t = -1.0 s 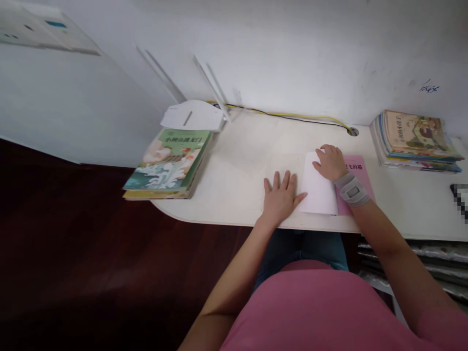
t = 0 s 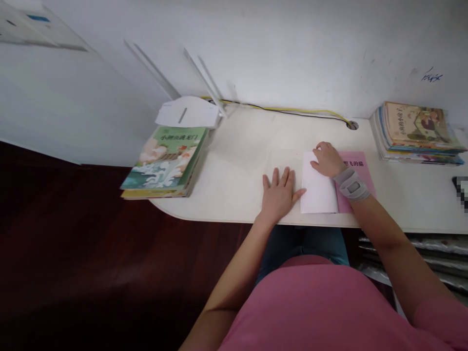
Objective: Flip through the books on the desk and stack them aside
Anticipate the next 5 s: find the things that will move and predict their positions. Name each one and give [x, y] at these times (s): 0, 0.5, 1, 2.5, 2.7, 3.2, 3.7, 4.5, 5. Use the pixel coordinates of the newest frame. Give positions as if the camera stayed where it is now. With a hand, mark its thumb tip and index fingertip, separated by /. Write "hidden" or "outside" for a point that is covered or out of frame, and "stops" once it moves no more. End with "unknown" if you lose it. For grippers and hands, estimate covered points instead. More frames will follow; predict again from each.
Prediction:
left hand: [303, 190]/[293, 171] [303, 190]/[292, 172] [302, 189]/[292, 170] [298, 189]/[286, 170] [322, 189]/[317, 171] [333, 181]/[335, 169] [331, 183]/[330, 169] [273, 183]/[261, 162] [275, 187]/[270, 166]
right hand: [312, 161]/[313, 155] [308, 158]/[308, 150] [321, 189]/[321, 159] [326, 172]/[326, 156] [340, 164]/[334, 157] [342, 166]/[336, 159] [342, 166]/[336, 159] [317, 189]/[322, 173] [310, 196]/[316, 175]

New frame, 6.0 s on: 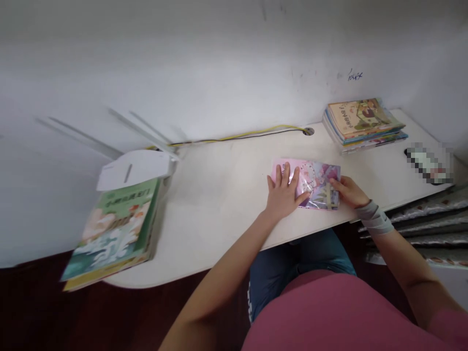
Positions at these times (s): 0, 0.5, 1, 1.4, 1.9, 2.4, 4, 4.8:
pink picture book: [306, 184] [308, 185] [309, 192] [305, 187] [296, 185] [295, 182] stops
clear plastic book cover: [306, 182] [308, 182] [309, 189] [305, 184] [296, 182] [294, 179] stops
left hand: [309, 193]/[297, 168] [311, 194]/[296, 167] [300, 186]/[289, 172] [274, 168]/[274, 168] [260, 168]/[261, 160] [303, 174]/[291, 163] [275, 177]/[270, 167] [261, 166]/[255, 160]
right hand: [328, 180]/[321, 183] [332, 176]/[324, 177] [335, 168]/[329, 164] [327, 158]/[326, 158] [316, 155]/[313, 152] [319, 152]/[315, 144] [299, 170]/[298, 165] [303, 166]/[303, 164]

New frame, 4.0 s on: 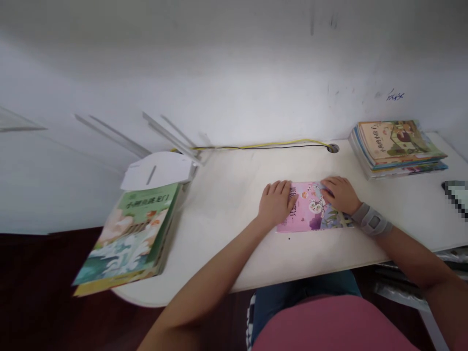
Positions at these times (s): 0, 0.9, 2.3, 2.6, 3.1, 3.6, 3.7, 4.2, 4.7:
pink picture book: [313, 206] [313, 204] [312, 205] [312, 206] [312, 206] [314, 210] [314, 209] [313, 209] [335, 164]
clear plastic book cover: [313, 204] [313, 203] [313, 206] [312, 206] [313, 206] [314, 210] [315, 209] [313, 209] [329, 163]
left hand: [297, 196]/[292, 183] [284, 184]/[278, 174] unknown
right hand: [322, 191]/[320, 184] [327, 186]/[326, 183] [344, 179]/[349, 190] [341, 181]/[343, 187] [333, 192]/[331, 188] [333, 192]/[332, 187] [332, 192]/[331, 187] [333, 190]/[331, 187] [341, 173]/[337, 175]

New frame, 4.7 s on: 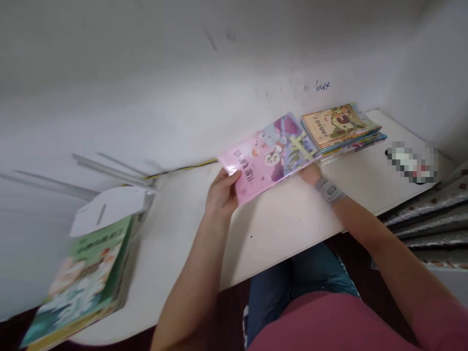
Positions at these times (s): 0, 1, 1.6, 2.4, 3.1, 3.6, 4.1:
pink picture book: [269, 158] [332, 118] [328, 122] stops
clear plastic book cover: [269, 158] [332, 119] hidden hidden hidden hidden hidden
clear plastic book cover: hidden hidden [190, 201] [263, 175] [285, 202] stops
left hand: [246, 173]/[241, 165] [305, 115]/[299, 109] [199, 213]/[190, 211] [225, 195]/[232, 185] [223, 237]/[232, 223] [135, 251]/[108, 241] unknown
right hand: [297, 165]/[296, 168] [294, 168]/[292, 171] [297, 167]/[298, 170] [251, 226]/[267, 187] [309, 222]/[303, 211] [311, 199]/[308, 185] [309, 203]/[306, 189]

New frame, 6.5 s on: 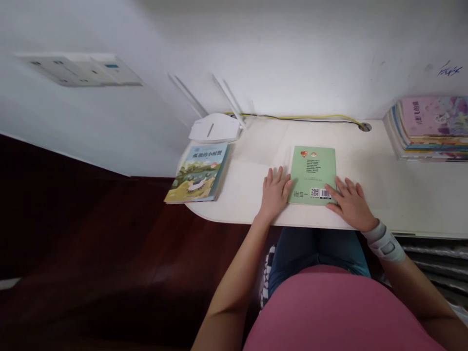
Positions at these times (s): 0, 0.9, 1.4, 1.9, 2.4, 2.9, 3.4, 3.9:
green picture book: [313, 175] [329, 171] [330, 173] [330, 175] [333, 176] [329, 176] [327, 183] [326, 183]
clear plastic book cover: [322, 176] [327, 176] [326, 178] [326, 179] [325, 180] [324, 180] [319, 186] [320, 186]
left hand: [289, 182]/[291, 175] [348, 194]/[361, 182] [355, 196]/[361, 187] [358, 194]/[360, 187] [362, 198]/[359, 185] [354, 159]/[346, 154] [351, 162]/[341, 159] [350, 165]/[347, 157]
right hand: [327, 204]/[325, 187] [360, 194]/[361, 179] [363, 192]/[362, 176] [368, 190]/[369, 172] [362, 191]/[360, 178] [359, 191]/[358, 179] [359, 191]/[358, 179] [360, 190]/[360, 176]

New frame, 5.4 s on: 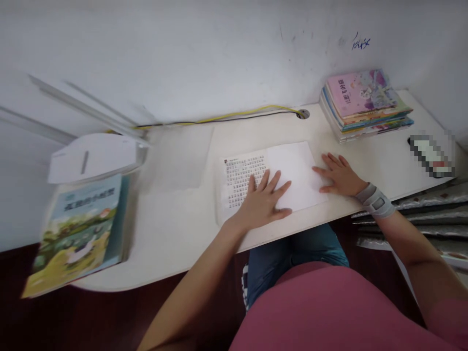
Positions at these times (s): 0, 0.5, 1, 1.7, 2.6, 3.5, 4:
green picture book: [271, 180] [280, 178] [280, 179] [276, 183] [280, 183] [281, 181] [305, 169]
clear plastic book cover: [276, 180] [284, 178] [280, 179] [278, 183] [280, 183] [281, 180] [292, 166]
left hand: [290, 209]/[291, 181] [297, 203]/[293, 176] [246, 197]/[231, 181] [247, 199]/[231, 181] [247, 199]/[236, 184] [225, 195]/[223, 195] [272, 149]/[266, 156]
right hand: [318, 191]/[313, 167] [318, 191]/[314, 167] [304, 192]/[298, 177] [285, 202]/[289, 183] [292, 200]/[293, 183] [283, 215]/[281, 200] [318, 165]/[316, 130]

